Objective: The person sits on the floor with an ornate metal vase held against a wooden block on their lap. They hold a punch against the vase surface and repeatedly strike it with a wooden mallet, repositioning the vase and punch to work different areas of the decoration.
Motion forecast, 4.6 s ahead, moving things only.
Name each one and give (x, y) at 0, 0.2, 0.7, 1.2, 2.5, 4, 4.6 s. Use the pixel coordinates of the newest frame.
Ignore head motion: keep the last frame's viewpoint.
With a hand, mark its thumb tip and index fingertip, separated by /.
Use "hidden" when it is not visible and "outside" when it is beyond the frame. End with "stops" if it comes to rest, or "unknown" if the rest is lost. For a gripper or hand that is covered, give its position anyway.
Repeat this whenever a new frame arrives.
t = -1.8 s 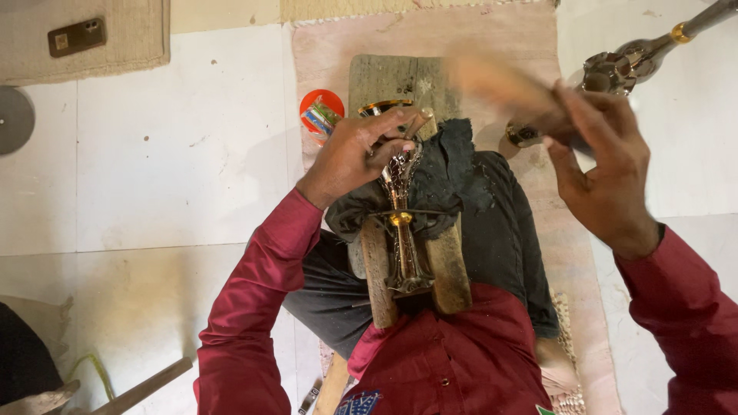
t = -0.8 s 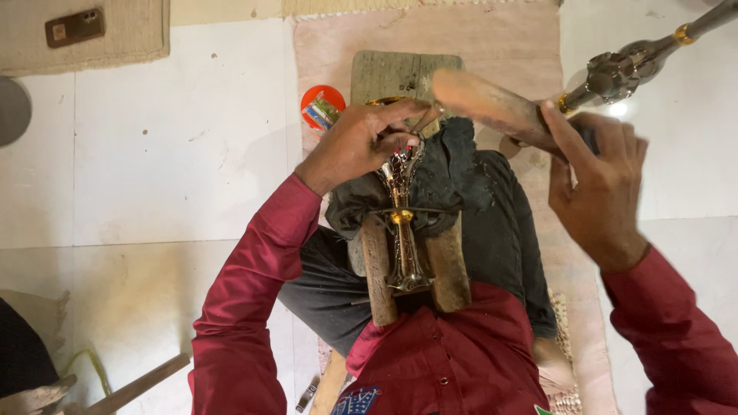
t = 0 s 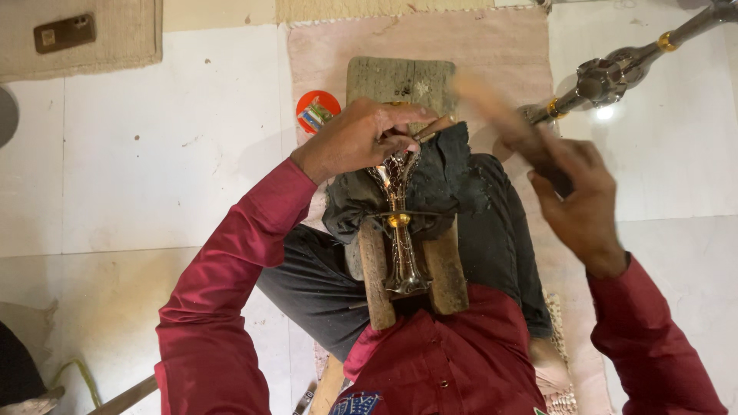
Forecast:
wooden mallet stick: (517, 130) (516, 131) (552, 130) (557, 137) (524, 141) (375, 74) (466, 95)
small punch tool: (430, 130) (429, 131) (433, 131) (436, 132) (440, 132) (382, 227) (351, 151)
left hand: (412, 147)/(440, 113) (410, 146)/(436, 113) (414, 148)/(437, 113) (414, 150)/(438, 117) (418, 148)/(447, 119) (400, 232)/(382, 213) (373, 155)/(356, 142)
right hand: (532, 172)/(542, 124) (553, 172)/(553, 131) (541, 172)/(567, 118) (547, 173)/(569, 129) (560, 187)/(564, 154) (373, 111)/(394, 97) (496, 135)/(498, 80)

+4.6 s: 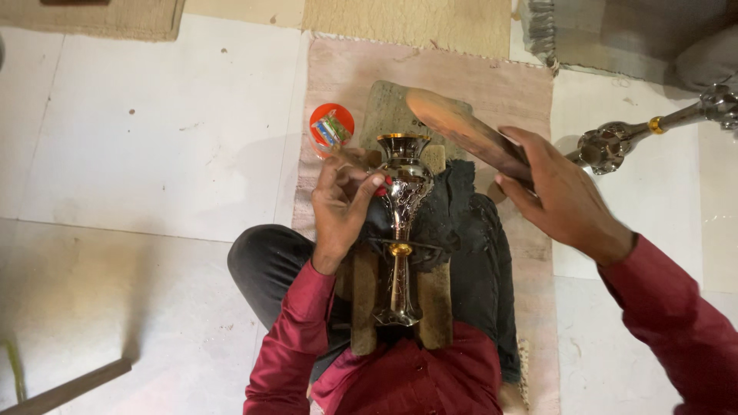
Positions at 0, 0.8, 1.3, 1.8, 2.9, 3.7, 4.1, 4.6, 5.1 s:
wooden mallet stick: (479, 138) (499, 158) (509, 144) (472, 109) (538, 136) (524, 149) (529, 132) (530, 159) (540, 131)
small punch tool: (357, 169) (376, 162) (393, 162) (391, 161) (410, 152) (410, 160) (406, 166) (384, 168) (392, 173)
left hand: (378, 177)/(364, 161) (393, 170)/(368, 133) (403, 169)/(390, 155) (407, 169)/(392, 143) (412, 170)/(409, 133) (407, 178)/(410, 143) (408, 180)/(407, 149) (404, 170)/(383, 146) (405, 176)/(392, 160)
right hand: (501, 181)/(510, 130) (537, 190)/(521, 148) (545, 168)/(505, 138) (526, 124)/(463, 85) (553, 154)/(516, 120) (558, 168)/(514, 136) (570, 145)/(529, 111) (549, 171)/(514, 138) (546, 147)/(510, 121)

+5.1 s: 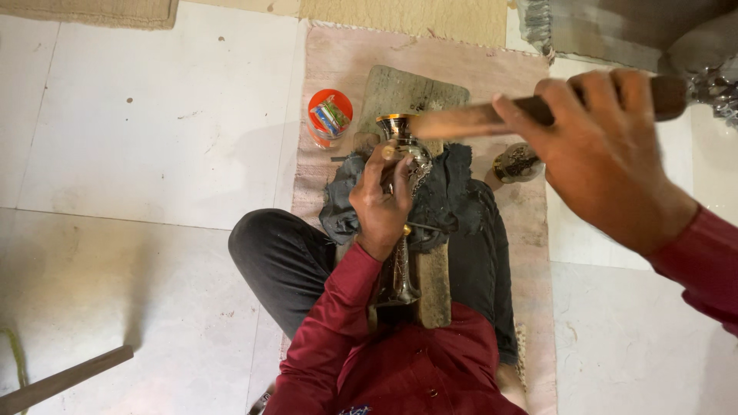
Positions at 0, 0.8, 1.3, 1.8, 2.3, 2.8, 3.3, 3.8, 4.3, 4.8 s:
wooden mallet stick: (536, 112) (478, 128) (523, 120) (490, 123) (497, 118) (523, 146) (522, 114) (475, 127) (517, 122) (487, 124)
left hand: (404, 161)/(390, 144) (402, 166)/(393, 154) (405, 164)/(395, 156) (403, 162)/(396, 153) (403, 160)/(393, 146) (392, 162)/(377, 138) (396, 166)/(381, 145) (399, 165)/(387, 157) (401, 165)/(391, 155) (403, 164)/(391, 153)
right hand: (542, 128)/(506, 103) (533, 139)/(478, 116) (540, 134)/(488, 114) (533, 140)/(497, 106) (547, 135)/(505, 111) (541, 167)/(503, 133) (534, 135)/(494, 104) (533, 143)/(479, 111) (535, 135)/(483, 110) (539, 143)/(511, 100)

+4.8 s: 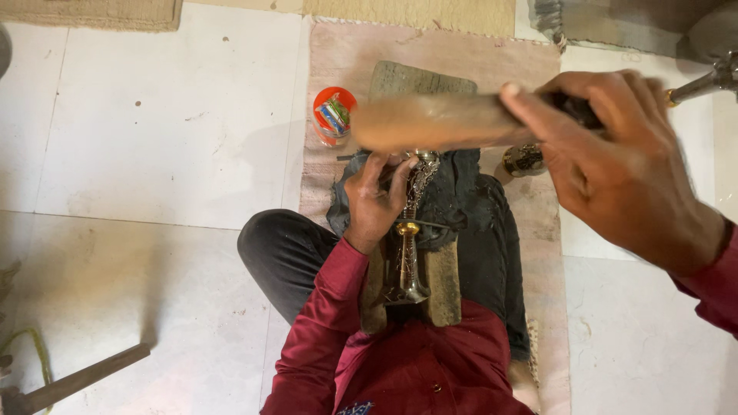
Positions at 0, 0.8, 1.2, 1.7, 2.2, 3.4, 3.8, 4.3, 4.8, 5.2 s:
wooden mallet stick: (496, 120) (502, 114) (507, 115) (533, 118) (540, 123) (512, 135) (517, 134) (504, 129) (521, 133) (530, 135)
small punch tool: (394, 160) (401, 152) (403, 151) (408, 152) (410, 144) hidden hidden (394, 168) stops
left hand: (410, 161)/(398, 150) (411, 163)/(399, 142) (411, 164)/(401, 142) (413, 159)/(405, 155) (411, 160)/(406, 133) (404, 169)/(397, 156) (404, 169)/(398, 158) (408, 168)/(401, 155) (406, 169)/(405, 155) (406, 169)/(405, 147)
right hand: (551, 137)/(521, 95) (554, 132)/(510, 105) (549, 135)/(514, 100) (559, 133)/(511, 104) (570, 149)/(534, 115) (542, 146)/(483, 128) (539, 144)/(490, 122) (549, 141)/(502, 126) (547, 144)/(504, 127) (550, 147)/(515, 128)

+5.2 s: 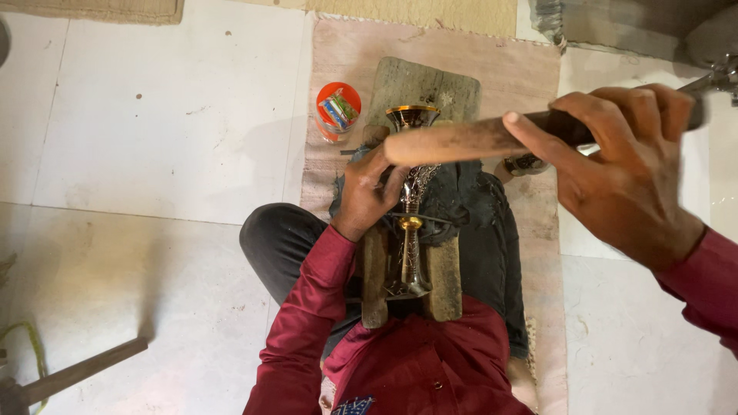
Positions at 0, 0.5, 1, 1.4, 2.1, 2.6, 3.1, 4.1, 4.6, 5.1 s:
wooden mallet stick: (533, 131) (509, 161) (503, 146) (507, 160) (522, 148) (514, 140) (490, 173) (523, 178) (494, 142) (468, 115)
small punch tool: (400, 160) (402, 157) (411, 167) (411, 166) (410, 166) (395, 158) (445, 176) (434, 166) (390, 176) (388, 178)
left hand: (408, 165)/(408, 143) (403, 169)/(400, 144) (407, 177)/(412, 157) (398, 185)/(407, 160) (412, 177)/(414, 149) (402, 171)/(397, 140) (429, 186)/(454, 160) (425, 180)/(438, 159) (403, 181)/(385, 157) (404, 181)/(387, 166)
right hand: (553, 144)/(518, 124) (533, 182)/(516, 147) (547, 169)/(516, 137) (535, 168)/(511, 147) (545, 163)/(517, 132) (533, 173)/(541, 121) (496, 213)/(502, 172) (529, 211)/(540, 166) (526, 162)/(490, 133) (493, 134)/(425, 113)

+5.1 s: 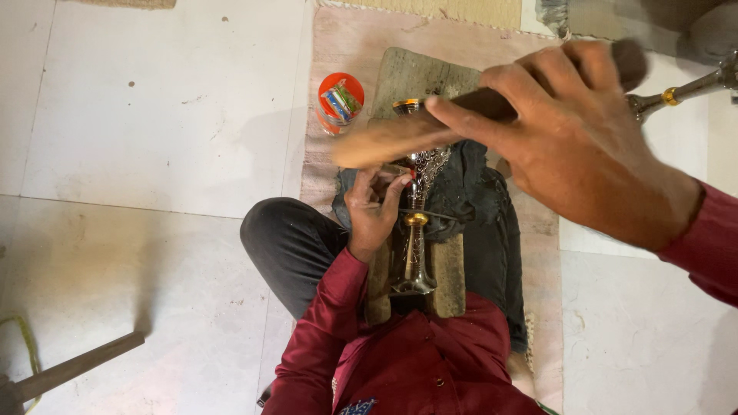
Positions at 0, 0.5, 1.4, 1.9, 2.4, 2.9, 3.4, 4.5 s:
wooden mallet stick: (479, 110) (469, 107) (438, 101) (416, 105) (492, 128) (511, 138) (511, 140) (508, 132)
small punch tool: (391, 172) (387, 171) (383, 177) (380, 174) (389, 161) (410, 167) (407, 172) (413, 161)
left hand: (407, 176)/(390, 159) (402, 176)/(379, 151) (401, 177)/(379, 158) (401, 177)/(373, 160) (405, 171)/(388, 146) (412, 181)/(409, 165) (412, 180)/(409, 167) (412, 178)/(408, 151)
right hand: (503, 130)/(435, 107) (509, 127)/(455, 97) (457, 122)/(392, 104) (439, 129)/(394, 99) (521, 159)/(498, 119) (547, 156)/(505, 133) (551, 163)/(519, 119) (558, 158)/(524, 126)

